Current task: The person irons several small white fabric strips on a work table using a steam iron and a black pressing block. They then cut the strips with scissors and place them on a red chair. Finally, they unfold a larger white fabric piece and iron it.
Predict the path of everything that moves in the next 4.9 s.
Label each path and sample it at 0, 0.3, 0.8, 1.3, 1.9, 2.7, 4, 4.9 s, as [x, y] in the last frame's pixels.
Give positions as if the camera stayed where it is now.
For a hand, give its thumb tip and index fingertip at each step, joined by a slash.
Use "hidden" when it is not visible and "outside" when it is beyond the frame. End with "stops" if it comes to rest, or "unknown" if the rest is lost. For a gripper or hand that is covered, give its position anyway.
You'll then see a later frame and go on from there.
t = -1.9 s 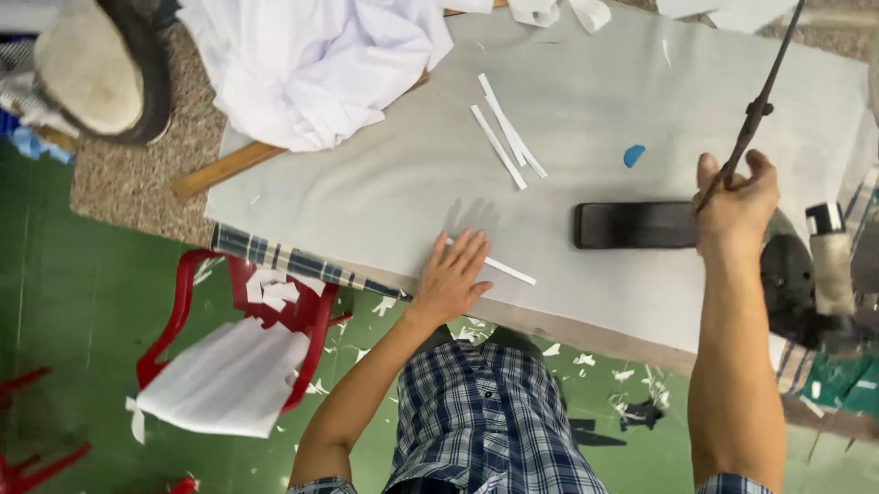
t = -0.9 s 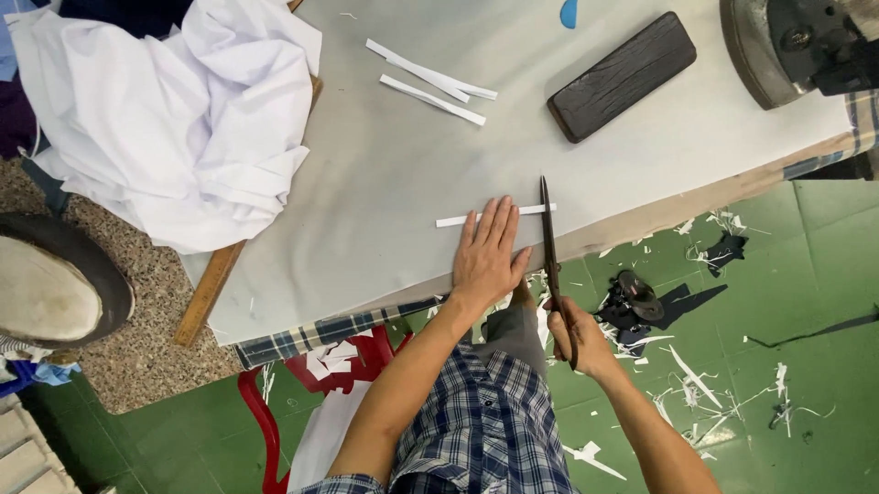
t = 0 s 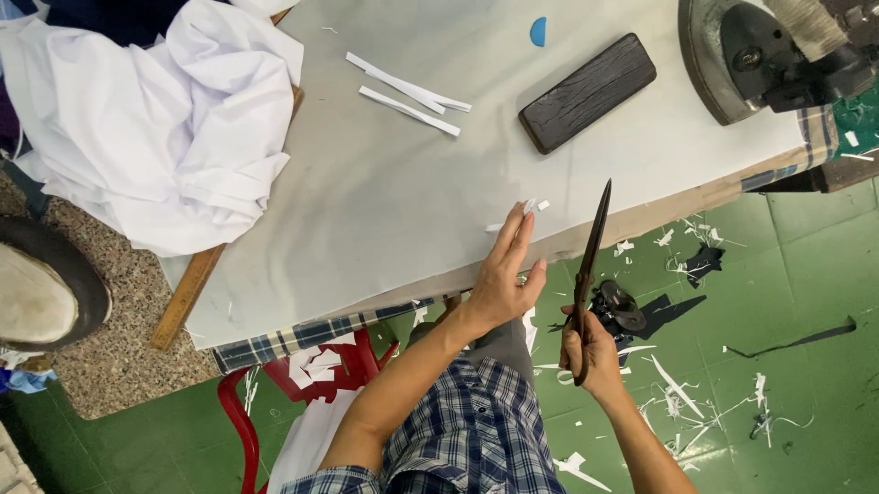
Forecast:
large dark scissors: [585, 281] [557, 282] [524, 327] [503, 293] [540, 259] [452, 15] hidden [367, 115]
narrow white fabric strip: [514, 218] [445, 225] [427, 238] [422, 240] [421, 236] [361, 176] [275, 476] hidden
bunch of three white fabric strips: [409, 95] [409, 95] [409, 95] [409, 95] [409, 95] [409, 95] [263, 461] hidden
left hand: [541, 262]/[533, 213] [462, 266]/[424, 222] [473, 274]/[458, 234] [468, 261]/[458, 224] [440, 245]/[433, 217] [355, 168]/[361, 166] [252, 468]/[258, 459] [330, 366]/[315, 361]
right hand: [568, 329]/[560, 316] [541, 331]/[538, 316] [515, 374]/[516, 359] [498, 328]/[489, 325] [510, 309]/[516, 297] [467, 65]/[453, 30] [270, 458]/[262, 435] [413, 333]/[397, 323]

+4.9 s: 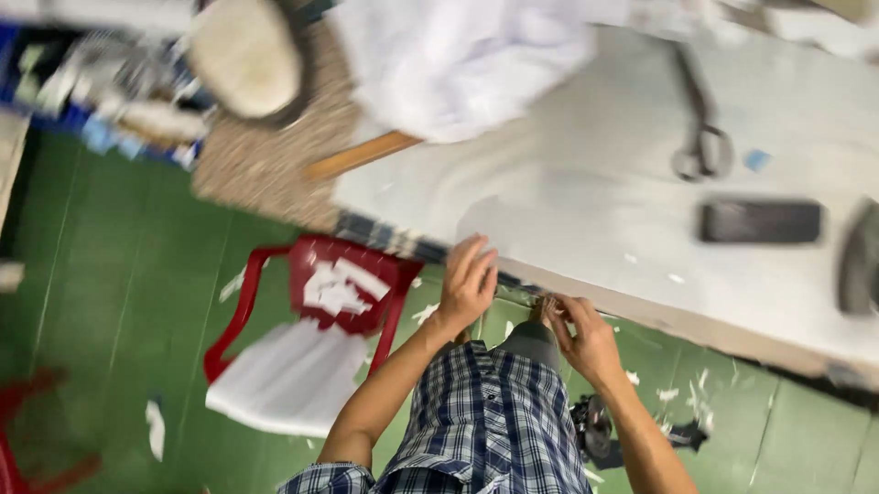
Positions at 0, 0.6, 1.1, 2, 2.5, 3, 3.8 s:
large dark scissors: [698, 121] [698, 121] [698, 121] [698, 121] [698, 121] [684, 138] [703, 125]
black pressing block: [760, 221] [737, 313] [805, 313] [815, 260] stops
steam iron: [860, 263] [843, 389] [857, 457] [826, 426] stops
blue tailor's chalk: [755, 161] [755, 161] [755, 161] [755, 161] [745, 195] [763, 184] [763, 184]
large crumpled white cloth: [460, 62] [460, 62] [460, 62] [460, 62] [460, 62] [460, 62] outside
left hand: [496, 265]/[497, 251] [689, 323]/[722, 305] [780, 341]/[803, 311] [544, 204]/[548, 167] [563, 178]/[559, 142] [564, 175]/[557, 140] [443, 3]/outside
right hand: [548, 315]/[550, 297] [827, 372]/[852, 381] [872, 447]/outside [728, 237]/[755, 241] [713, 209]/[718, 210] [625, 175]/[659, 159] [654, 309]/[694, 321]

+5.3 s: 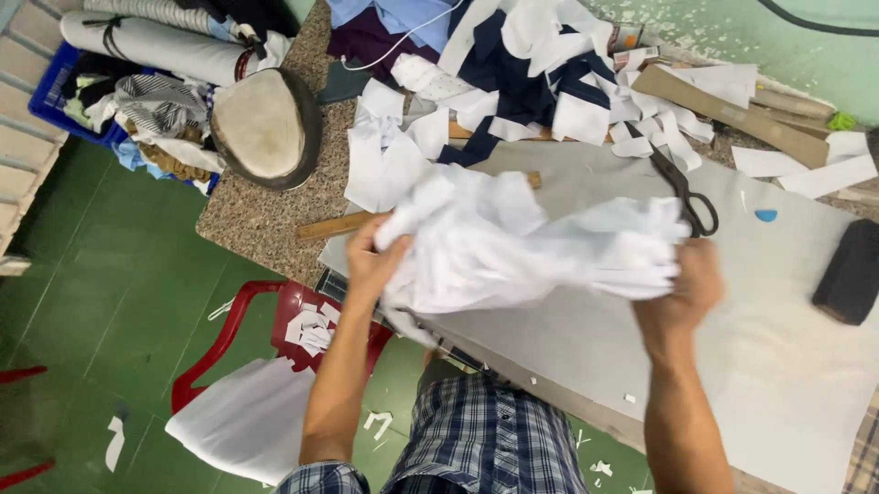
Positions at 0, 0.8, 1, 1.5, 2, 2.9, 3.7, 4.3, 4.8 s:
large crumpled white cloth: [467, 240] [392, 138] [382, 26] [434, 65] stops
rectangular white fabric piece: [618, 250] [705, 302] [707, 283] [753, 249] [608, 245] [608, 245] [486, 167] [469, 205] [669, 305]
left hand: [410, 239]/[398, 218] [373, 106]/[368, 85] [447, 126]/[434, 61] [626, 422]/[652, 398] [485, 285]/[469, 246] [482, 305]/[465, 265] [419, 169]/[415, 159] [493, 242]/[503, 221] [724, 447]/[733, 404]
right hand: [644, 255]/[660, 270] [704, 365]/[764, 348] [741, 335]/[758, 318] [769, 308]/[793, 280] [780, 403]/[832, 415] [762, 419]/[799, 426] [685, 246]/[705, 221] [718, 372]/[731, 358] [842, 437]/outside

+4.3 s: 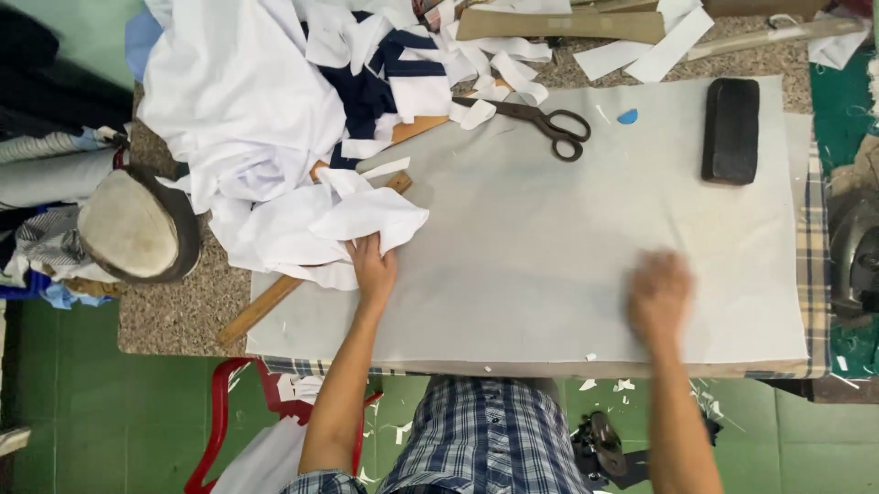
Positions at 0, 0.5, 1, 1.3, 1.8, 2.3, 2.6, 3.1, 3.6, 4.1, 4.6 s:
rectangular white fabric piece: [330, 226] [540, 241] [572, 235] [570, 241] [566, 255] outside [620, 93] [532, 219] [538, 291] [539, 280] [543, 297]
left hand: [381, 246]/[380, 223] [642, 350]/[643, 304] [518, 257]/[507, 217] [499, 286]/[493, 282] [497, 276]/[476, 269] outside [303, 180]/[334, 156] [372, 310]/[384, 295] [358, 364]/[383, 353] [438, 317]/[418, 286] [431, 356]/[414, 332]
right hand: [636, 275]/[642, 257] [751, 291]/[791, 275] [578, 262]/[584, 232] [611, 290]/[615, 281] [626, 337]/[617, 267] outside outside [708, 315]/[694, 295] [704, 420]/[674, 399] [631, 328]/[645, 287] [642, 374]/[658, 333]

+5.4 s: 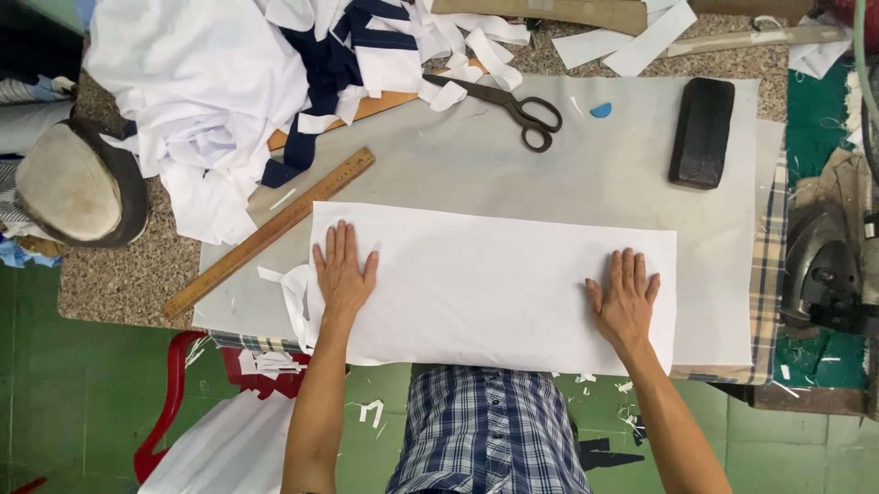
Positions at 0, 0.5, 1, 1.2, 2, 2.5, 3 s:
steam iron: [827, 270] [827, 270] [834, 273] [833, 264] [423, 245] [330, 222] [418, 228]
left hand: [376, 252]/[351, 226] [405, 257]/[377, 225] [706, 307]/[701, 265] [690, 324]/[693, 282] [301, 262]/[275, 244] [278, 250]/[251, 228] [372, 230]/[349, 198]
right hand: [589, 278]/[616, 253] [810, 283]/[866, 271] outside [866, 238]/[878, 237] [372, 249]/[387, 221] [267, 225]/[278, 202] [370, 206]/[399, 208]

